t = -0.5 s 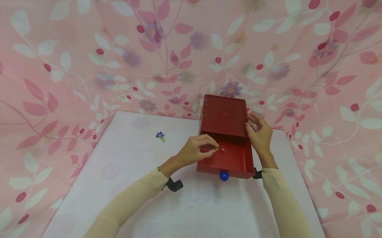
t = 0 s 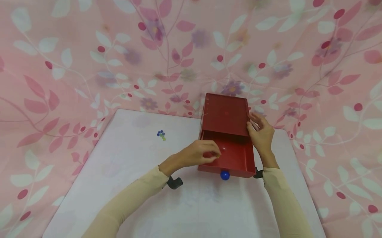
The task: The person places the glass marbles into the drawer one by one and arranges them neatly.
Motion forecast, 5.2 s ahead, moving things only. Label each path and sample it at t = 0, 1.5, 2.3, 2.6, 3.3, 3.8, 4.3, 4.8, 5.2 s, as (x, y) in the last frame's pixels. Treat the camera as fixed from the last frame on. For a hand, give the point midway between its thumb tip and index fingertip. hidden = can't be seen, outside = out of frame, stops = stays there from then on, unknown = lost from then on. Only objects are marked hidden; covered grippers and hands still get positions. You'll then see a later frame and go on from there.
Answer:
left hand: (218, 159) (215, 165) (215, 158) (209, 149) (187, 143) (172, 147) (163, 144) (156, 140) (154, 136)

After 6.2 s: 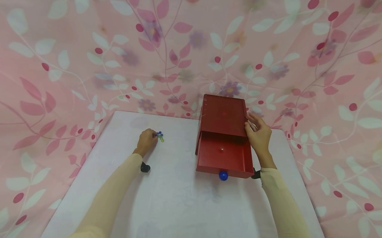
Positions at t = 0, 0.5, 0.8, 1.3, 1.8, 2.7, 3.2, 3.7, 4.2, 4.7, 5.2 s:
blue glass marble: (155, 135) (156, 135) (156, 135) (159, 134) (162, 133) (173, 129) (181, 129) (189, 133) (195, 136) (205, 143) (214, 149)
left hand: (154, 136) (154, 137) (154, 137) (156, 135) (159, 133) (171, 130) (179, 129) (187, 133) (194, 137) (204, 143) (214, 150)

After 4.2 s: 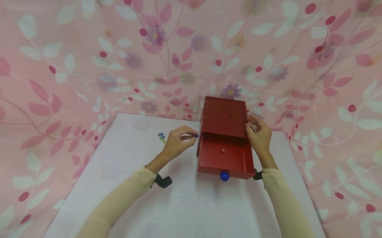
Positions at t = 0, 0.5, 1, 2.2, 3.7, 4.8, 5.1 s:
blue glass marble: (196, 136) (207, 142) (215, 148) (222, 161) hidden hidden hidden
left hand: (195, 137) (205, 143) (215, 150) (223, 165) (224, 168) (220, 154) (213, 149)

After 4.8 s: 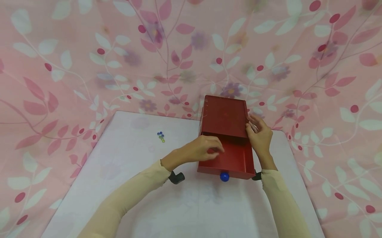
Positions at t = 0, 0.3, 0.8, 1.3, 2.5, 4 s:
left hand: (220, 155) (213, 149) (193, 142) (168, 140) (160, 141) (160, 141)

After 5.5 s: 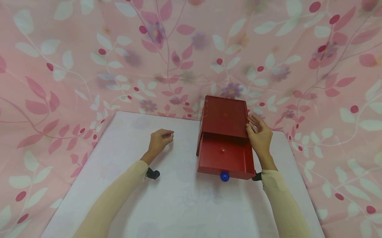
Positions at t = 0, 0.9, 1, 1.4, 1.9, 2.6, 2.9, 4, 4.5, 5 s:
yellow glass marble: (172, 135) (184, 131) (186, 131) (193, 132) (201, 137) (212, 148) (217, 153) (226, 159) hidden hidden
left hand: (171, 135) (182, 131) (184, 131) (191, 132) (199, 138) (212, 150) (216, 155) (226, 161) (226, 164) (224, 168)

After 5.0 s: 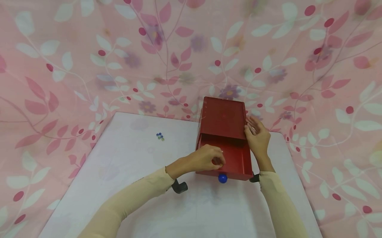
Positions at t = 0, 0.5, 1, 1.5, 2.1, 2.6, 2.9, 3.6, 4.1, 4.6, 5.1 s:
left hand: (222, 168) (223, 167) (224, 164) (222, 162) (211, 157) (199, 148) (186, 147) (164, 147) (159, 143) (158, 142) (156, 139)

